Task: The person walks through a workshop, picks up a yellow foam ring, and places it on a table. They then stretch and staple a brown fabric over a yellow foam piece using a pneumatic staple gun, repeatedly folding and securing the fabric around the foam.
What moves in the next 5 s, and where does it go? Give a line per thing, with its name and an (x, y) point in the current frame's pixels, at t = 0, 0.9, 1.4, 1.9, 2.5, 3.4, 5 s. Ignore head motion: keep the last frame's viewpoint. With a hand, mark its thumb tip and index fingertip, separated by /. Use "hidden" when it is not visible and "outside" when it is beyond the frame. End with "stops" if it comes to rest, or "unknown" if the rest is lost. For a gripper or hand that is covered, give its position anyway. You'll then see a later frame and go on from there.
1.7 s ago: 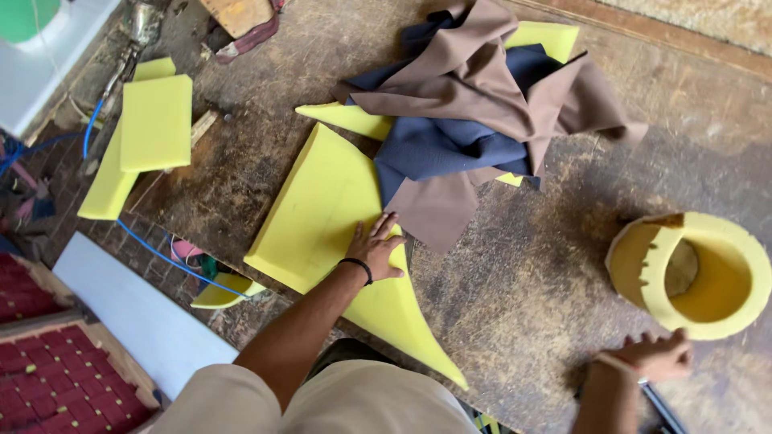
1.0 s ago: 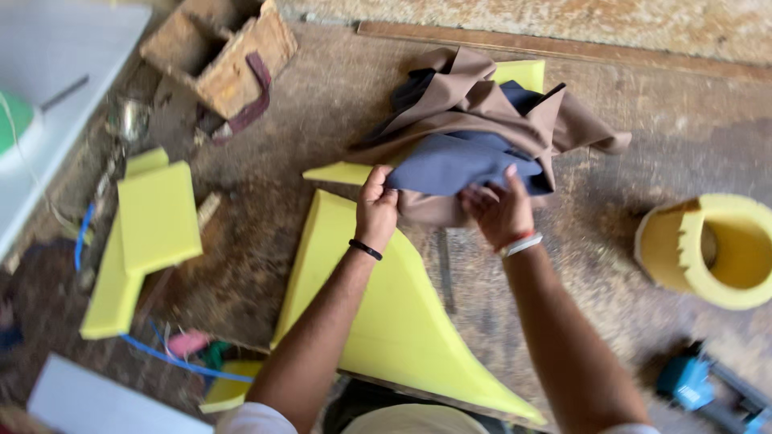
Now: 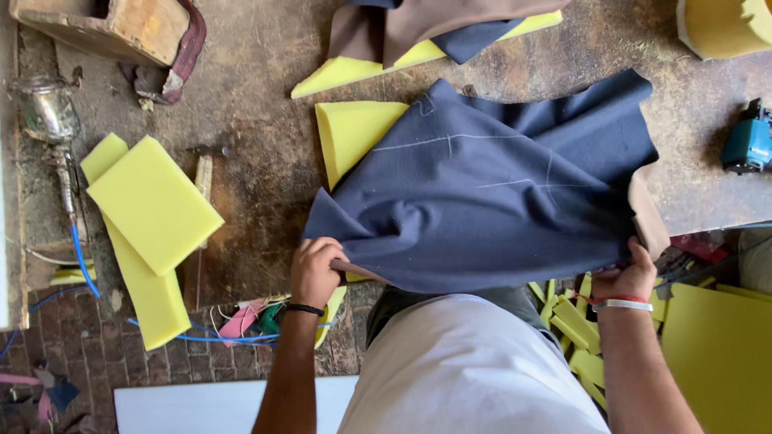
brown fabric with navy backing: (482, 193) (609, 57) (454, 115) (425, 137) outside (479, 111) outside
brown fabric with navy backing: (434, 27) (434, 27) (434, 27) (434, 27) (434, 27) (434, 27) outside
left hand: (333, 262)/(339, 260) (517, 247)/(518, 219) (356, 208)/(353, 197) (286, 136)/(302, 127) outside (300, 203)/(304, 194) outside

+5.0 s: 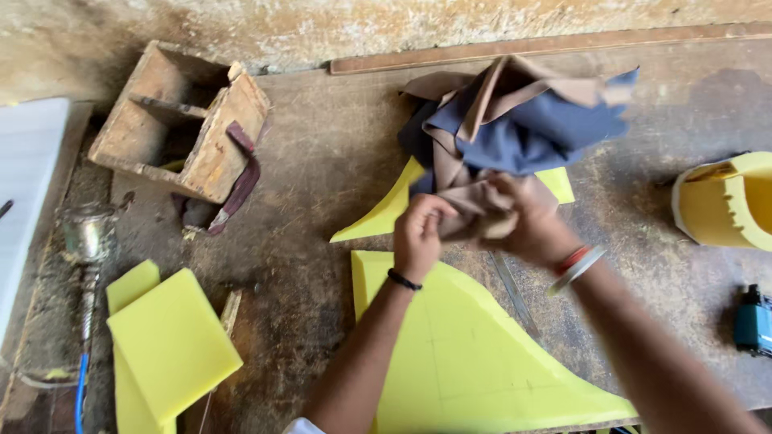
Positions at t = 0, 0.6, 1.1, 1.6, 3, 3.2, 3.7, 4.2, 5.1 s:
brown fabric with navy backing: (470, 205) (516, 166) (519, 268) (509, 259) (540, 230) (557, 216) (561, 113) (628, 156) (501, 267)
left hand: (435, 204)/(446, 209) (422, 282)/(398, 228) (371, 231)/(337, 221) (411, 235)/(424, 225) (502, 213)/(489, 172) (550, 296)/(527, 216) (420, 222)/(418, 218) (510, 298)/(492, 270) (370, 380)/(379, 369)
right hand: (477, 245)/(486, 179) (680, 80)/(671, 52) (636, 239)/(619, 195) (604, 246)/(600, 235) (464, 291)/(481, 227) (566, 185)/(567, 147) outside/(770, 4) outside/(769, 144) (566, 323)/(568, 293)

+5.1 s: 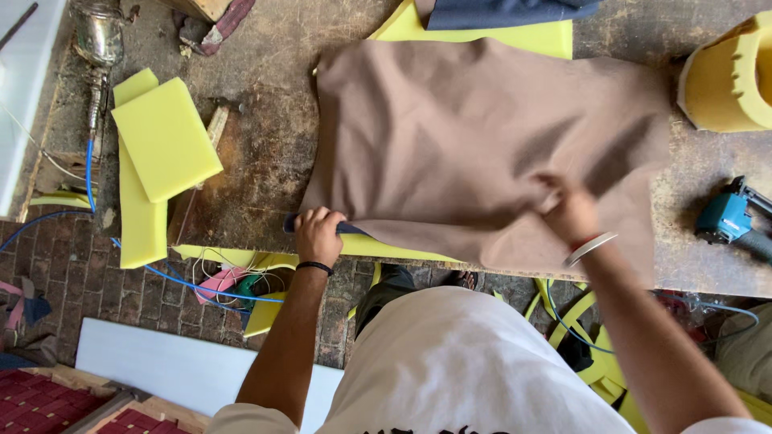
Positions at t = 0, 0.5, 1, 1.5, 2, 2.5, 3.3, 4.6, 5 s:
brown fabric with navy backing: (482, 151) (494, 143) (475, 137) (477, 157) (480, 167) (474, 166) (481, 140) stops
left hand: (333, 228)/(342, 220) (309, 151)/(300, 138) (279, 138)/(272, 134) (288, 234)/(290, 233) (333, 108)/(313, 104) (325, 70)/(317, 78) (341, 177)/(332, 154) (327, 133)/(324, 134) (319, 151)/(317, 152)
right hand: (526, 204)/(538, 177) (494, 181)/(494, 169) (459, 188)/(459, 178) (481, 248)/(474, 244) (473, 255)/(466, 249) (464, 267)/(464, 262) (470, 209)/(477, 202) (423, 206)/(433, 193) (420, 212)/(430, 204)

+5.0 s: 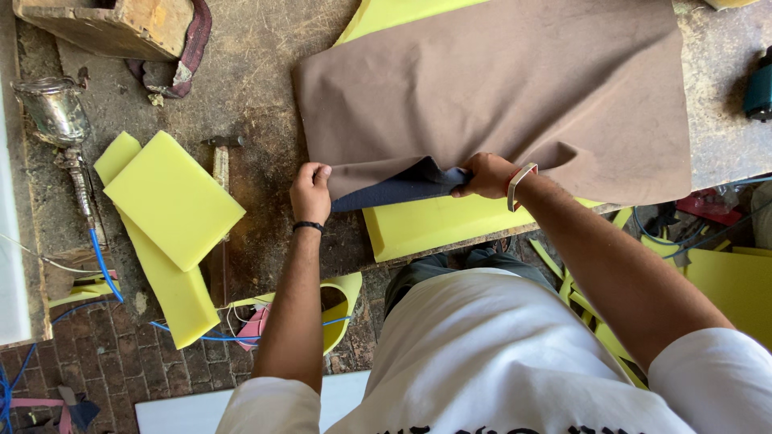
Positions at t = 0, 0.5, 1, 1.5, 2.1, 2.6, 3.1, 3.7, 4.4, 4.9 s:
brown fabric with navy backing: (495, 102) (495, 108) (495, 105) (478, 118) (460, 128) (484, 101) (494, 113) (492, 101) (473, 86) (462, 87)
left hand: (327, 167)/(325, 168) (341, 190)/(337, 190) (479, 175)/(471, 162) (463, 153)/(455, 153) (458, 175)/(439, 161) (415, 225)/(408, 194) (396, 195)/(400, 195) (404, 115)/(417, 120) (408, 206)/(399, 198) (407, 196)/(401, 192)
right hand: (454, 196)/(458, 185) (450, 207)/(461, 197) (457, 215)/(459, 197) outside outside (579, 58)/(564, 55) (435, 170)/(427, 166) (429, 154)/(427, 167) (409, 161)/(411, 170) (404, 166)/(407, 173)

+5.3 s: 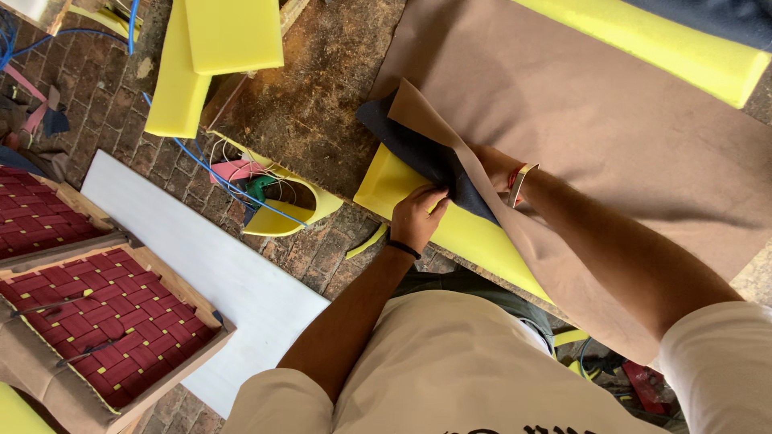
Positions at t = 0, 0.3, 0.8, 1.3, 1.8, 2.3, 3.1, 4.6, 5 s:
brown fabric with navy backing: (567, 145) (567, 149) (569, 184) (572, 183) (562, 194) (521, 199) (516, 200) stops
left hand: (447, 199)/(445, 188) (448, 195)/(446, 191) (448, 200)/(447, 194) (451, 206)/(451, 200) (439, 215)/(441, 210) (423, 238)/(429, 237) (422, 230)/(437, 237) (427, 226)/(430, 231) (424, 227)/(427, 236)
right hand: (459, 167)/(457, 173) (456, 166)/(456, 172) (463, 237)/(453, 236) (468, 221)/(452, 223) (448, 212)/(439, 214) (439, 235)/(430, 231) (424, 238)/(425, 241) (417, 239)/(425, 242) (414, 241)/(421, 246)

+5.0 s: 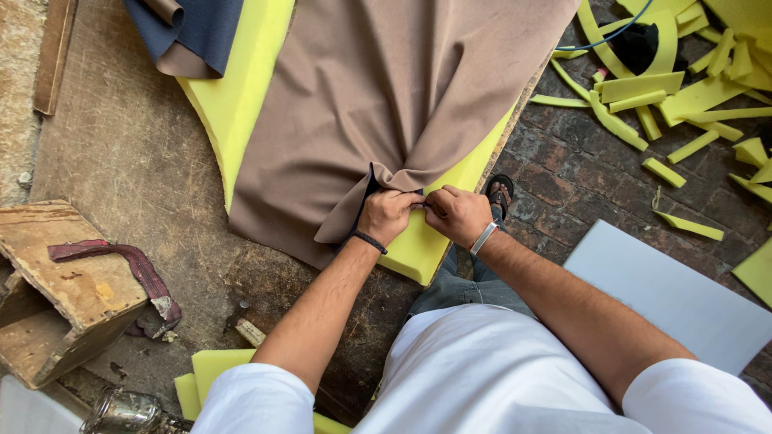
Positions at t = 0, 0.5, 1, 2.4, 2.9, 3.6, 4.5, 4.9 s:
brown fabric with navy backing: (380, 108) (394, 83) (358, 114) (387, 101) (388, 104) (384, 95) (387, 99) (383, 102)
blue pneumatic staple gun: outside outside outside (498, 171) (500, 159) (504, 156) (481, 157) (508, 144)
left hand: (413, 200)/(421, 196) (408, 202)/(418, 204) (391, 217)/(403, 207) (432, 171)/(439, 165) stops
right hand: (427, 210)/(432, 202) (483, 162)/(483, 153) outside (475, 204)/(490, 203) (478, 196)/(492, 178) (480, 195)/(494, 201) (471, 199)/(489, 184) (478, 182)/(486, 186)

